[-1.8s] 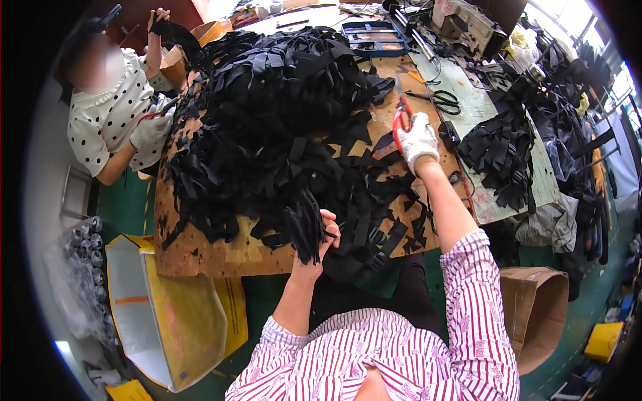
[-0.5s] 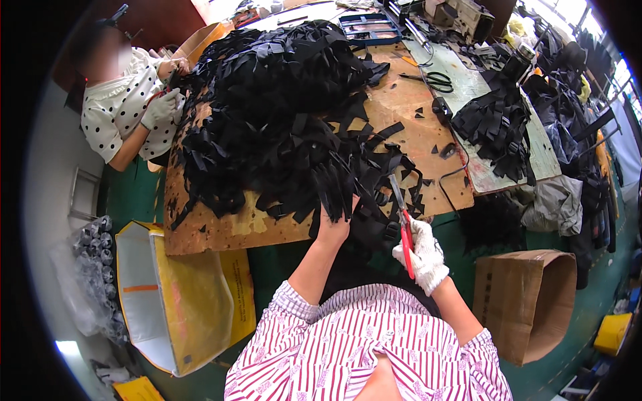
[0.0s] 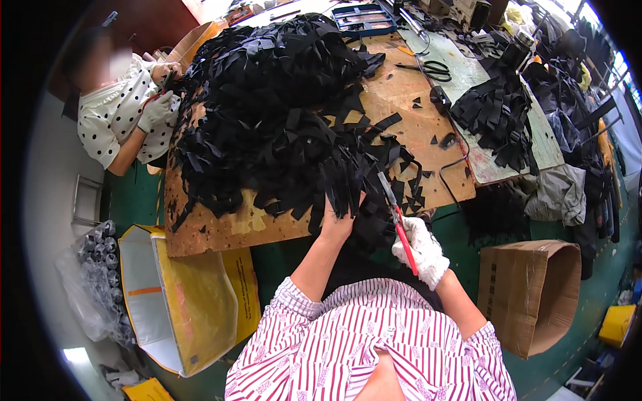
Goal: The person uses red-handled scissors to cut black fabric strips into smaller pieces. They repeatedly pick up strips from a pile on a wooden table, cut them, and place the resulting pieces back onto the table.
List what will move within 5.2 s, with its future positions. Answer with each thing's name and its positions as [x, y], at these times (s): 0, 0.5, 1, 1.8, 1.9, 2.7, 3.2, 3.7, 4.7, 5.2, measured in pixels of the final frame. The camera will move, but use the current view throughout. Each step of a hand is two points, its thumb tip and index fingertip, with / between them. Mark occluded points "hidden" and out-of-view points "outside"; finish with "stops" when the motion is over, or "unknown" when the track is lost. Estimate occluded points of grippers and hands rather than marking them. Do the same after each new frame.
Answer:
red-handled scissors: [397, 217] [403, 216] [405, 215] [402, 220] [399, 219] [397, 218] [429, 210] [466, 220] [506, 242] [506, 234]
thick bundle of black straps: [344, 185] [355, 192] [363, 197] [361, 202] [360, 204] [363, 211] [366, 216] [299, 99] [342, 46] [502, 79]
left hand: [359, 189]/[354, 175] [369, 195]/[368, 180] [373, 202]/[371, 184] [363, 202]/[368, 195] [367, 203]/[366, 194] [353, 199]/[358, 191] [350, 190]/[368, 192] [288, 40]/[292, 34] outside [541, 44]/[529, 41]
right hand: [392, 249]/[401, 225] [402, 245]/[402, 229] [402, 241]/[403, 224] [394, 246]/[398, 228] [393, 246]/[397, 228] [394, 240]/[395, 227] [417, 228]/[421, 217] [456, 231]/[457, 227] [497, 248]/[497, 246] [508, 241]/[501, 234]

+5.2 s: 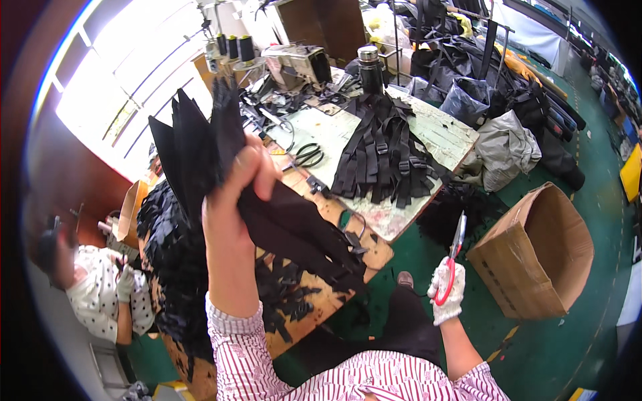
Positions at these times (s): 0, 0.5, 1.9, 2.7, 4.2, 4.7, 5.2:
red-handled scissors: [451, 260] [476, 240] [464, 230] [422, 294] [353, 337] [359, 345] [355, 340]
thick bundle of black straps: [266, 206] [367, 132] [377, 159] stops
small bunch of black straps: hidden hidden hidden hidden [299, 324] [328, 337] [324, 335]
left hand: [253, 146]/[259, 140] [377, 99]/[370, 103] [322, 198]/[317, 188] [263, 229]/[255, 230] [296, 329]/[299, 327] [326, 340]/[329, 340] [329, 345]/[329, 345]
right hand: [456, 265]/[447, 263] [468, 244]/[471, 243] [456, 235]/[453, 233] [411, 308]/[417, 295] [365, 358]/[359, 335] [363, 366]/[364, 341] [362, 366]/[361, 339]

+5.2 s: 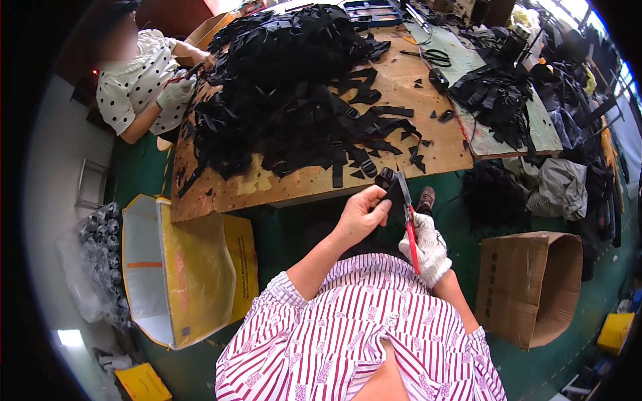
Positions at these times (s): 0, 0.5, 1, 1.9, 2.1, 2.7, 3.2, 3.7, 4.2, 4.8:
red-handled scissors: [409, 215] [431, 200] [422, 204] [430, 203] [426, 205] [424, 180] [419, 141] [433, 137] [419, 146] [394, 194]
small bunch of black straps: [391, 189] [330, 170] [285, 111] [313, 102] [341, 96] [344, 139] [378, 170] [370, 173] [366, 174] [347, 158]
left hand: [390, 202]/[388, 203] [341, 186]/[336, 172] [289, 122]/[284, 115] [323, 107]/[316, 103] [340, 105]/[332, 97] [341, 138]/[351, 117] [354, 182]/[377, 162] [350, 181]/[365, 161] [373, 176]/[374, 173] [365, 156]/[362, 159]
right hand: [398, 245]/[413, 218] [421, 221]/[425, 209] [416, 224]/[417, 213] [422, 217]/[425, 211] [418, 219]/[421, 211] [412, 199]/[415, 192] [407, 154]/[410, 148] [412, 155]/[414, 151] [401, 172]/[410, 157] [389, 224]/[404, 194]

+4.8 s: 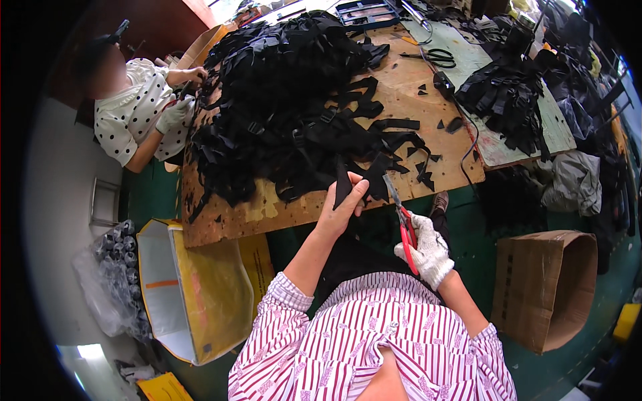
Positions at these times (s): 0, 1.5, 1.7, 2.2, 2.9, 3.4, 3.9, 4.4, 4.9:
red-handled scissors: [401, 217] [411, 213] [427, 205] [429, 208] [425, 209] [401, 220] [391, 221] stops
small bunch of black straps: [349, 185] [355, 197] [348, 204] [361, 161] [243, 154] [317, 181] [343, 188] [355, 193] [357, 202]
left hand: [368, 182]/[365, 185] [370, 204]/[366, 202] [359, 212]/[360, 194] [349, 152]/[357, 135] [249, 137]/[248, 130] [330, 179]/[333, 178] [358, 187]/[360, 190] [370, 191]/[371, 197] [375, 200]/[372, 208]
right hand: [397, 249]/[412, 215] [402, 231]/[406, 219] [417, 223]/[422, 212] [421, 222]/[424, 215] [415, 231]/[422, 217] [395, 249]/[405, 226] [388, 253]/[400, 224] [387, 251]/[398, 229] [391, 249]/[398, 230]

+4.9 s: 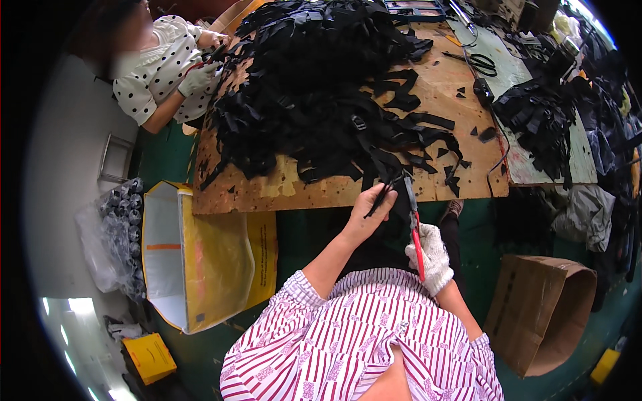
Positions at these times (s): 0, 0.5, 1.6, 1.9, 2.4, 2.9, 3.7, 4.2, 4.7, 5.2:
red-handled scissors: [414, 221] [415, 219] [443, 218] [440, 218] [438, 217] [432, 220] [422, 225] [396, 220] stops
small bunch of black straps: [382, 194] [385, 195] [164, 210] [306, 142] [307, 185] [294, 180] [257, 152] [324, 186] [351, 194] [362, 201]
left hand: [400, 195]/[395, 203] [401, 197]/[396, 205] [168, 178]/[183, 164] [310, 143]/[304, 132] [321, 188]/[319, 182] [310, 178]/[311, 176] [273, 152]/[272, 150] [340, 182]/[347, 183] [370, 196]/[371, 200] [377, 203]/[375, 204]
right hand: [407, 248]/[416, 229] [411, 247]/[415, 231] [436, 227]/[436, 223] [433, 228]/[434, 223] [429, 227]/[431, 222] [424, 231]/[425, 225] [414, 245]/[418, 231] [389, 253]/[407, 224] [391, 251]/[409, 220] [390, 251]/[407, 227]

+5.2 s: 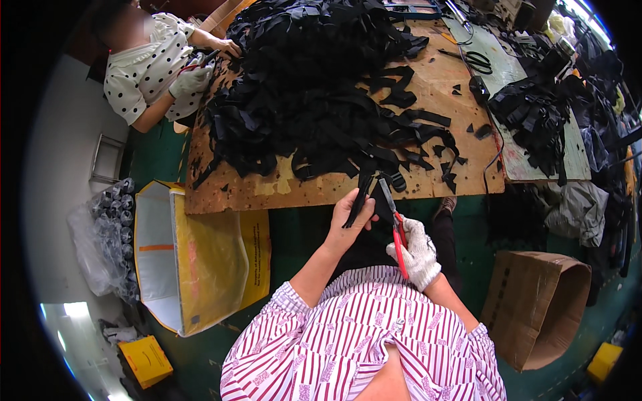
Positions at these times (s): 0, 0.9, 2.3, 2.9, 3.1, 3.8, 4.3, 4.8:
red-handled scissors: [396, 221] [428, 211] [429, 216] [431, 193] [435, 194] [411, 222] stops
small bunch of black straps: [359, 198] [336, 203] [335, 156] [383, 204] [382, 209] [363, 195] [367, 199] [371, 207]
left hand: [374, 200]/[372, 202] [359, 208]/[359, 199] [339, 159]/[340, 145] [402, 208]/[397, 197] [398, 207]/[395, 204] [382, 195]/[380, 193] [386, 199]/[381, 199] [384, 207]/[378, 203]
right hand: [387, 249]/[404, 225] [419, 227]/[422, 217] [419, 233]/[423, 223] [409, 218]/[430, 194] [413, 214]/[430, 198] [402, 255]/[419, 223] [399, 255]/[419, 223] [396, 250]/[413, 224]

